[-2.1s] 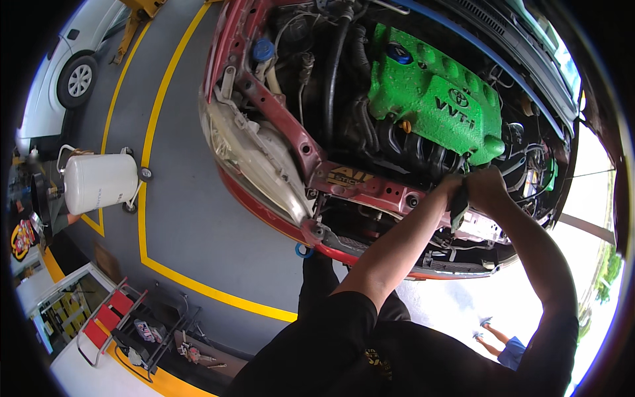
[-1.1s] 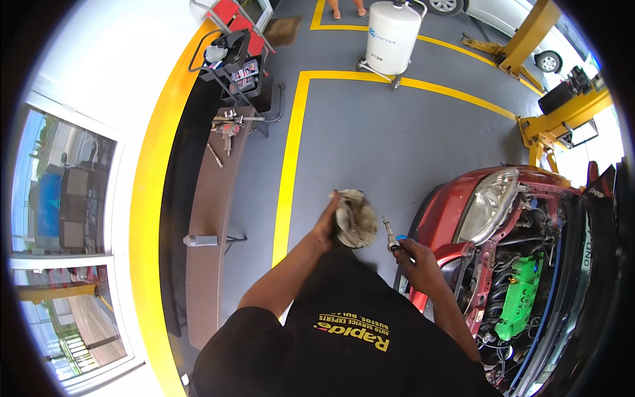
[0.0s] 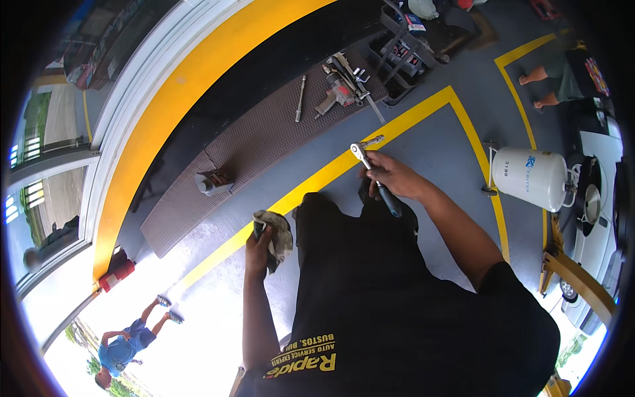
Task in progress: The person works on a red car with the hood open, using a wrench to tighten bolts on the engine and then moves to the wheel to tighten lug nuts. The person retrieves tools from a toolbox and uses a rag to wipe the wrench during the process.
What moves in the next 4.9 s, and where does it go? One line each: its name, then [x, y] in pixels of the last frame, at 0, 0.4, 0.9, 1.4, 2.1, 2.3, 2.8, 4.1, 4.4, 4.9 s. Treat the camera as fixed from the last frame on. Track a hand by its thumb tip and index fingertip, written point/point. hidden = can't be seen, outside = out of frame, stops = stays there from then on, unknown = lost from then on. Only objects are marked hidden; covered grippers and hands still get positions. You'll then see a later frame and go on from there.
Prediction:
dirty rag: [276, 238] [303, 269] [345, 297] [388, 297] [348, 103] [350, 103] [352, 120] [542, 57] [554, 61] [561, 68]
small ratchet wrench with dark grip: [375, 179] [320, 98] [313, 91] [308, 102] [308, 102] [308, 102] [308, 102] hidden hidden hidden
left hand: [270, 227]/[272, 224] [296, 261]/[296, 261] [335, 292]/[337, 288] [384, 297]/[383, 293] [352, 93]/[333, 95] [356, 93]/[332, 94] [344, 110]/[334, 111] [545, 57]/[542, 58] [561, 65]/[556, 66] [565, 67]/[561, 68]
right hand: [367, 171]/[360, 164] [324, 110]/[322, 105] [311, 104]/[315, 102] [354, 139]/[356, 139] [330, 77]/[334, 78] [328, 76]/[331, 77] [337, 85]/[342, 86] [567, 89]/[564, 89] [575, 95]/[572, 95] [579, 105]/[576, 107]

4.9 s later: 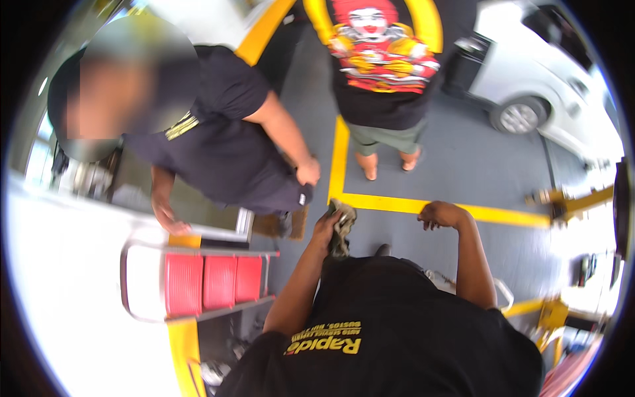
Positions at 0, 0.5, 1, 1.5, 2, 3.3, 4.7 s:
dirty rag: [341, 224] [345, 168] [311, 174] [240, 162] [246, 96] outside outside
metal socket: hidden hidden hidden [224, 161] [248, 93] outside hidden
left hand: [343, 209]/[347, 209] [334, 155]/[337, 154] [296, 176]/[299, 178] [231, 156]/[233, 157] [244, 87]/[249, 89] outside outside
right hand: [422, 215]/[422, 221] [438, 200]/[438, 206] [421, 185]/[422, 188] [389, 199]/[390, 203] [291, 134]/[295, 135] outside outside

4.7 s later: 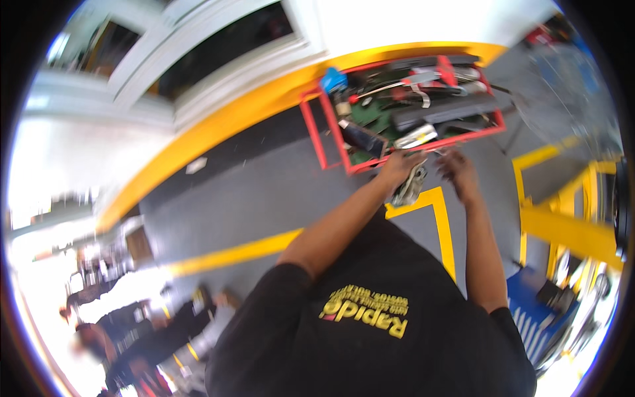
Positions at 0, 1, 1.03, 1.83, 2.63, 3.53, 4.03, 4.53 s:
dirty rag: [410, 185] [411, 164] [411, 166] [422, 136] [432, 135] [438, 186] [414, 199] [348, 229]
long chrome torque wrench: hidden hidden hidden [428, 121] [428, 121] [468, 129] [451, 145] [384, 192]
left hand: [423, 156]/[419, 157] [407, 145]/[405, 146] [407, 141]/[407, 143] [411, 112]/[414, 117] [420, 112]/[415, 108] [427, 163]/[422, 165] [408, 175]/[407, 170] [318, 210]/[325, 207]
right hand: [442, 156]/[438, 154] [416, 113]/[409, 119] [423, 116]/[415, 122] [470, 99]/[467, 102] [469, 113]/[471, 102] [532, 136]/[525, 127] [518, 164]/[514, 152] [429, 196]/[420, 192]

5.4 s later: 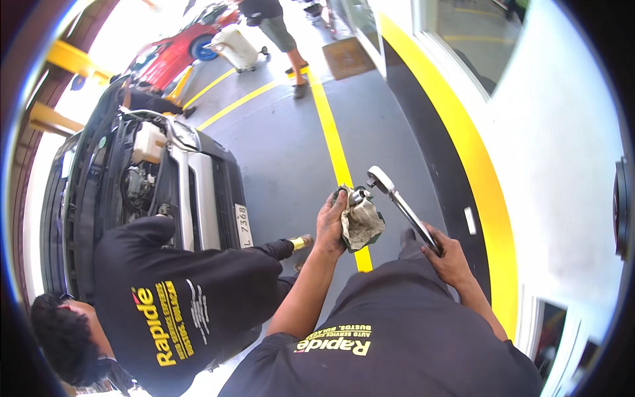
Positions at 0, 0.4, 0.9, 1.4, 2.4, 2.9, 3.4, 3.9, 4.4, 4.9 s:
dirty rag: [362, 222] [292, 141] [221, 76] [192, 81] [169, 103] [148, 81] [154, 65] [176, 38] [197, 17] [219, 2]
long chrome torque wrench: [405, 209] [329, 133] [256, 80] [213, 81] [182, 104] [163, 90] [166, 73] [188, 48] [206, 29] [227, 12]
metal socket: [356, 198] [283, 124] [218, 69] [189, 79] hidden hidden hidden hidden hidden hidden
left hand: [341, 192]/[349, 190] [270, 122]/[280, 127] [212, 67]/[217, 64] [181, 81]/[187, 77] [161, 103]/[164, 103] [143, 78]/[145, 76] [150, 62]/[152, 60] [176, 33]/[177, 33] [198, 12]/[199, 13] outside
right hand: [424, 250]/[422, 225] [350, 122]/[330, 108] [258, 61]/[249, 60] [214, 60]/[210, 63] [182, 89]/[185, 91] [171, 88]/[175, 89] [172, 71]/[175, 71] [182, 53]/[185, 54] [199, 33]/[201, 34] [217, 17]/[220, 18]

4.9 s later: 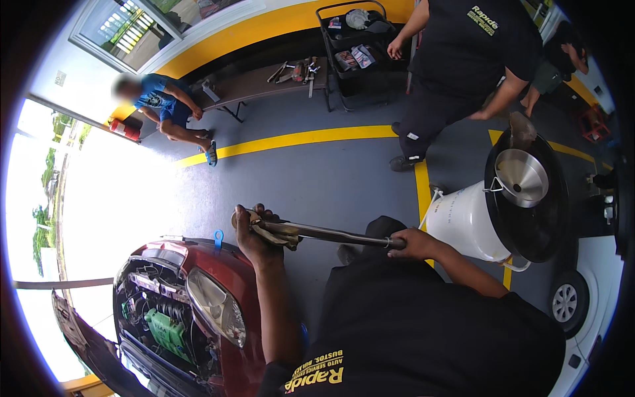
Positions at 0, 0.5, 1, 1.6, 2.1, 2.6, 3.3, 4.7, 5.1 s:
dirty rag: [276, 234] [210, 174] [145, 193] [147, 162] [154, 146] [152, 171] [202, 144] [176, 239] [182, 270]
long chrome torque wrench: [319, 233] [249, 174] [193, 169] [188, 151] [201, 135] [210, 150] [254, 101] [224, 198] [233, 210]
left hand: [239, 210]/[247, 209] [182, 164]/[186, 160] [115, 187]/[126, 175] [124, 151]/[137, 141] [133, 136]/[141, 133] [128, 163]/[140, 158] [178, 138]/[192, 131] [140, 239]/[153, 228] [141, 280]/[148, 265]
right hand: [390, 255]/[395, 247] [314, 188]/[314, 181] [264, 143]/[263, 146] [295, 85]/[299, 80] [260, 125]/[266, 140] [285, 128]/[287, 150] [307, 55]/[315, 71] [289, 174]/[287, 173] [303, 174]/[305, 184]

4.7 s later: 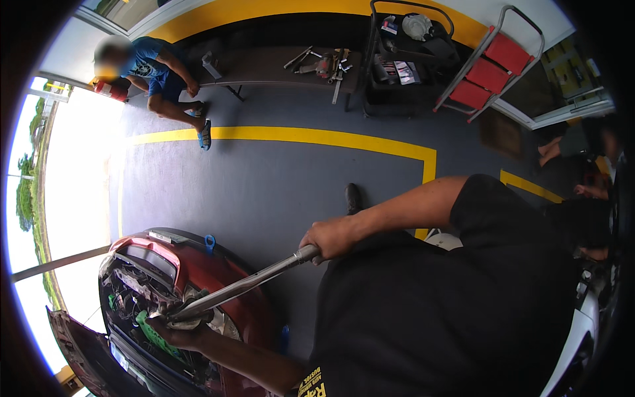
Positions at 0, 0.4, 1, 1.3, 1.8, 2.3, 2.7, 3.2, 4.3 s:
dirty rag: [189, 318] [208, 360] [261, 373] [282, 387] outside outside outside outside outside
long chrome torque wrench: [241, 285] [263, 325] [284, 324] [302, 329] [311, 342] [312, 350] [322, 374] [326, 370] [315, 372]
left hand: [149, 321]/[159, 307] [169, 373]/[174, 362] outside/[219, 392] outside outside outside outside outside outside
right hand: [316, 260]/[312, 254] [342, 296]/[340, 298] [366, 245]/[354, 249] [362, 257]/[354, 260] [356, 285]/[354, 280] [339, 293]/[327, 281] [364, 312]/[357, 291] [368, 315]/[360, 294] [301, 302]/[300, 297]

